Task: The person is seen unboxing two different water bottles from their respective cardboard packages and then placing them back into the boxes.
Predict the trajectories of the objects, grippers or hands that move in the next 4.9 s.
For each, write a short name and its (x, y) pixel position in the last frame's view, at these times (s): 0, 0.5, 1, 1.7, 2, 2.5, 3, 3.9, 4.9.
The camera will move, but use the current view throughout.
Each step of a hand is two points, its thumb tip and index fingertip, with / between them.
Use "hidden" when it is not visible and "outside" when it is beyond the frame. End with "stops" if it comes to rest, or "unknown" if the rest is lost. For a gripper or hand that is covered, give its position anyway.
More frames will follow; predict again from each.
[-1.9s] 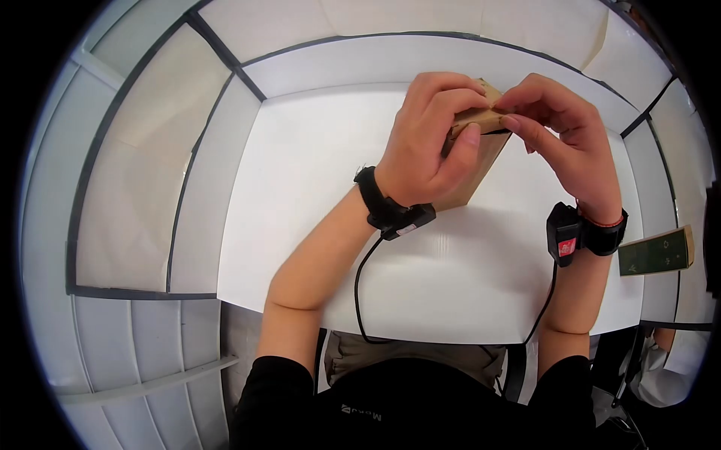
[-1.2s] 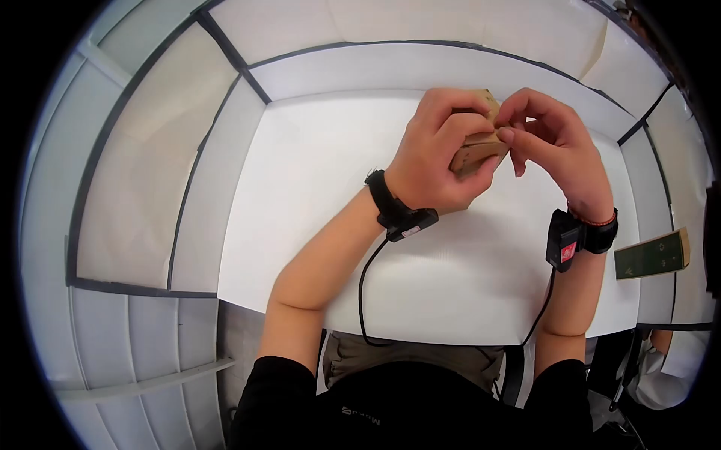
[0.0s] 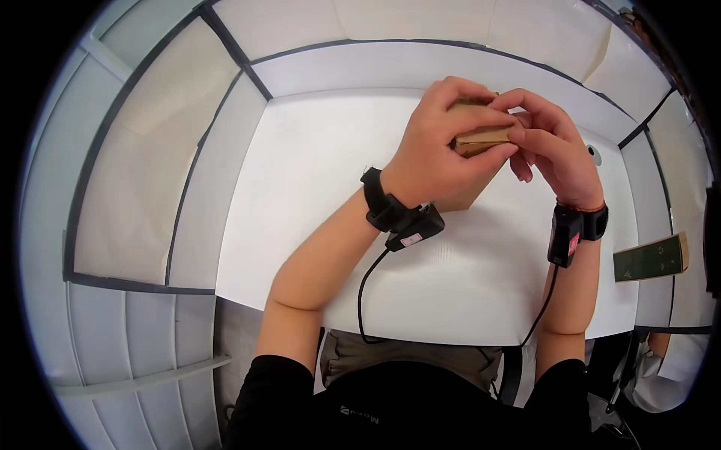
brown and green cardboard box: (477, 150) (476, 148) (478, 151) (521, 179) (517, 173) (507, 163) (481, 151) (534, 200) (651, 299)
left hand: (505, 153)/(508, 120) (495, 161)/(470, 74) (497, 159)/(485, 84) (522, 216)/(547, 134) (519, 208)/(542, 129) (518, 194)/(533, 114) (509, 161)/(513, 132) (445, 148)/(465, 142) (377, 160)/(382, 159)
right hand: (515, 130)/(492, 116) (501, 127)/(485, 101) (500, 137)/(487, 93) (545, 211)/(528, 128) (551, 207)/(527, 125) (539, 198)/(522, 120) (515, 138)/(496, 98) (497, 248)/(516, 208) (633, 330)/(649, 322)

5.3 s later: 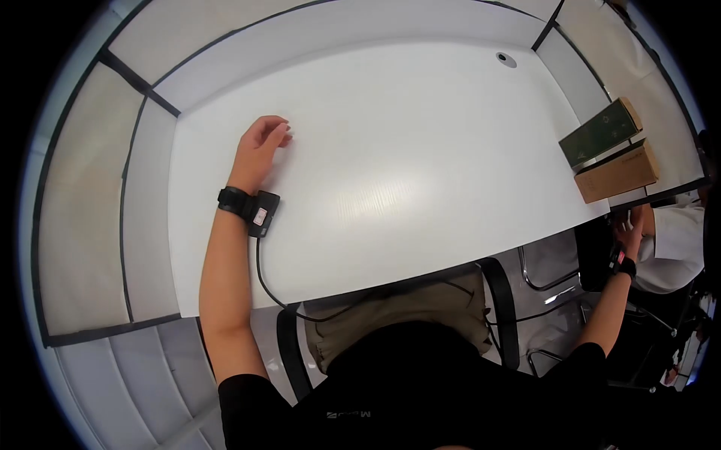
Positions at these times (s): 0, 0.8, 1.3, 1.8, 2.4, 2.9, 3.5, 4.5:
brown and green cardboard box: hidden hidden (668, 309) (349, 120) (319, 108) (333, 99) (338, 99) (342, 81)
beige water bottle with gray cap: hidden hidden hidden (384, 108) (373, 70) (447, 27) (450, 31) (446, 33)
left hand: (286, 123)/(289, 121) (287, 132)/(290, 125) (294, 131)/(299, 126) (396, 135)/(363, 93) (274, 85)/(322, 78) (305, 84)/(326, 80) (315, 92)/(319, 84) (370, 117)/(336, 68)
right hand: (638, 213)/(634, 206) (626, 241)/(638, 229) (637, 337)/(646, 306) (458, 125)/(439, 114) (430, 109)/(391, 121) (426, 66)/(432, 56) (441, 67)/(461, 55) (387, 124)/(371, 73)

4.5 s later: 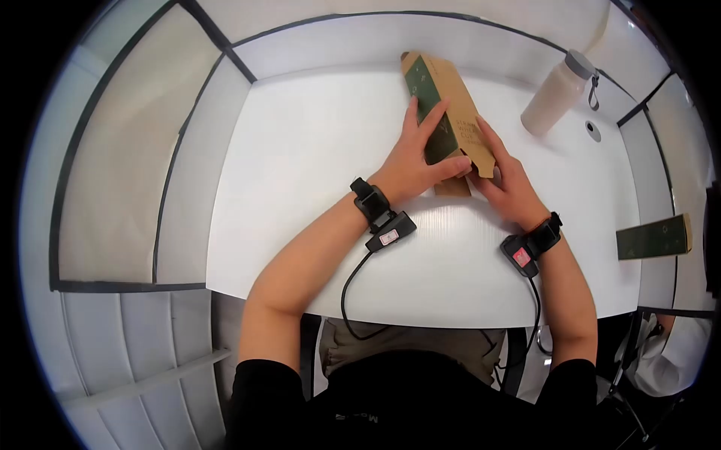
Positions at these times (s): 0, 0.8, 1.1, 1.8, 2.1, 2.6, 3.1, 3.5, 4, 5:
brown and green cardboard box: (447, 116) (466, 116) (470, 113) (472, 113) (474, 114) stops
left hand: (467, 167)/(444, 99) (446, 147)/(446, 101) (447, 155)/(452, 108) (448, 151)/(457, 110) (438, 155)/(459, 113) (452, 147)/(458, 117) (453, 153)/(459, 112) (452, 167)/(459, 115) (451, 176)/(457, 116) (451, 134)/(434, 113)
right hand: (477, 176)/(478, 117) (479, 178)/(472, 122) (483, 173)/(478, 120) (480, 185)/(476, 121) (489, 186)/(476, 122) (483, 171)/(478, 121) (479, 175)/(479, 120) (475, 162)/(485, 116) (480, 158)/(488, 116) (475, 168)/(470, 127)

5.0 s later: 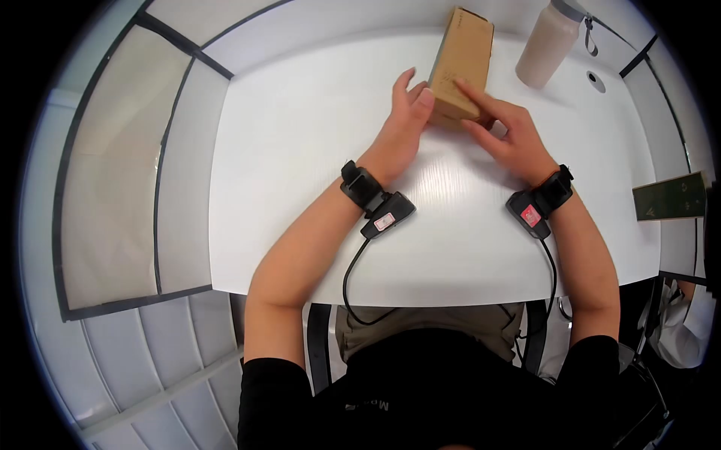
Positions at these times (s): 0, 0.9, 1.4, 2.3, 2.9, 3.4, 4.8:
brown and green cardboard box: (462, 66) (457, 66) (431, 57) (442, 57) (443, 57) (448, 58) (459, 56)
left hand: (432, 92)/(415, 74) (441, 129)/(420, 78) (429, 115)/(404, 72) stops
right hand: (467, 127)/(455, 83) (494, 107)/(492, 71) (494, 110)/(488, 76) (497, 106)/(487, 93) (497, 104)/(488, 94) (501, 105)/(490, 93) (594, 14)/(609, 16)

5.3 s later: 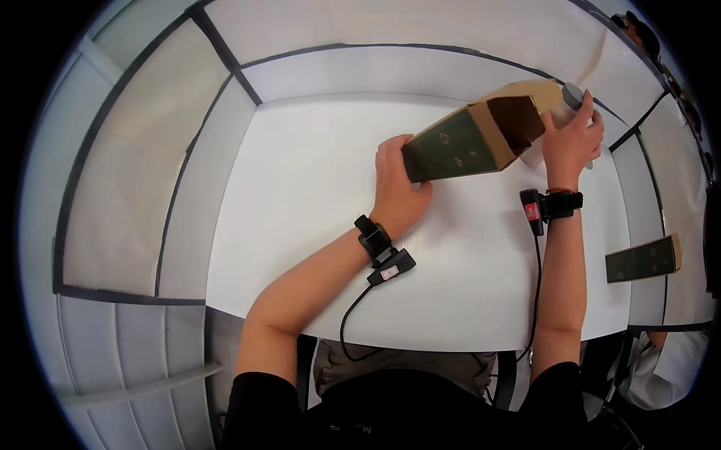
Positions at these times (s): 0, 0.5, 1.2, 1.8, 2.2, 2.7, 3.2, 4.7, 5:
brown and green cardboard box: (467, 142) (468, 140) (462, 123) (468, 137) (465, 141) (458, 152) (437, 167) (494, 187) (501, 186)
beige water bottle with gray cap: (558, 121) (557, 119) (624, 125) (595, 117) (531, 118) (499, 146) (464, 180) (496, 159) (509, 154)
left hand: (424, 176)/(410, 137) (427, 178)/(413, 137) (432, 177)/(410, 135) (436, 182)/(423, 137) (445, 192)/(431, 144) (451, 199)/(439, 151) (478, 205)/(471, 150) (465, 187)/(462, 128) (484, 109)/(506, 86)
right hand: (548, 109)/(586, 91) (548, 108)/(587, 95) (666, 136)/(662, 120) (631, 148)/(670, 131) (511, 155)/(601, 72) (492, 179)/(518, 83) (471, 212)/(456, 126) (525, 122)/(496, 105) (534, 122)/(514, 98)

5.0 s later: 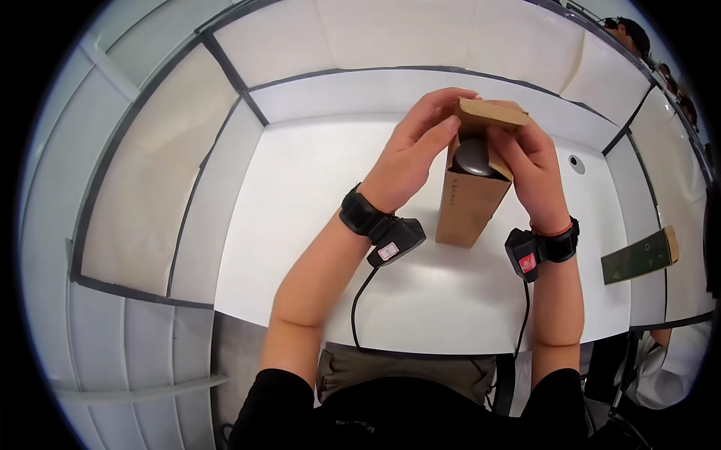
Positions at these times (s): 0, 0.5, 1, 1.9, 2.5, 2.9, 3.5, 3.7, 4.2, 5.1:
brown and green cardboard box: (472, 189) (474, 192) (470, 192) (471, 198) (474, 200) (478, 199) (477, 170) (476, 180) (579, 259) (645, 289)
left hand: (450, 121)/(471, 99) (467, 135)/(481, 109) (461, 138)/(485, 113) (472, 158)/(490, 146) (470, 163)/(495, 149) (471, 164)/(493, 151) (468, 218)/(455, 171) (457, 237)/(455, 189) (426, 202)/(433, 194) (414, 196)/(420, 192)
right hand: (500, 129)/(481, 109) (495, 133)/(479, 118) (525, 123)/(473, 107) (493, 161)/(473, 139) (492, 157)/(471, 142) (494, 153)/(470, 134) (461, 201)/(477, 166) (449, 236)/(461, 191) (539, 297)/(549, 274) (619, 316)/(634, 299)

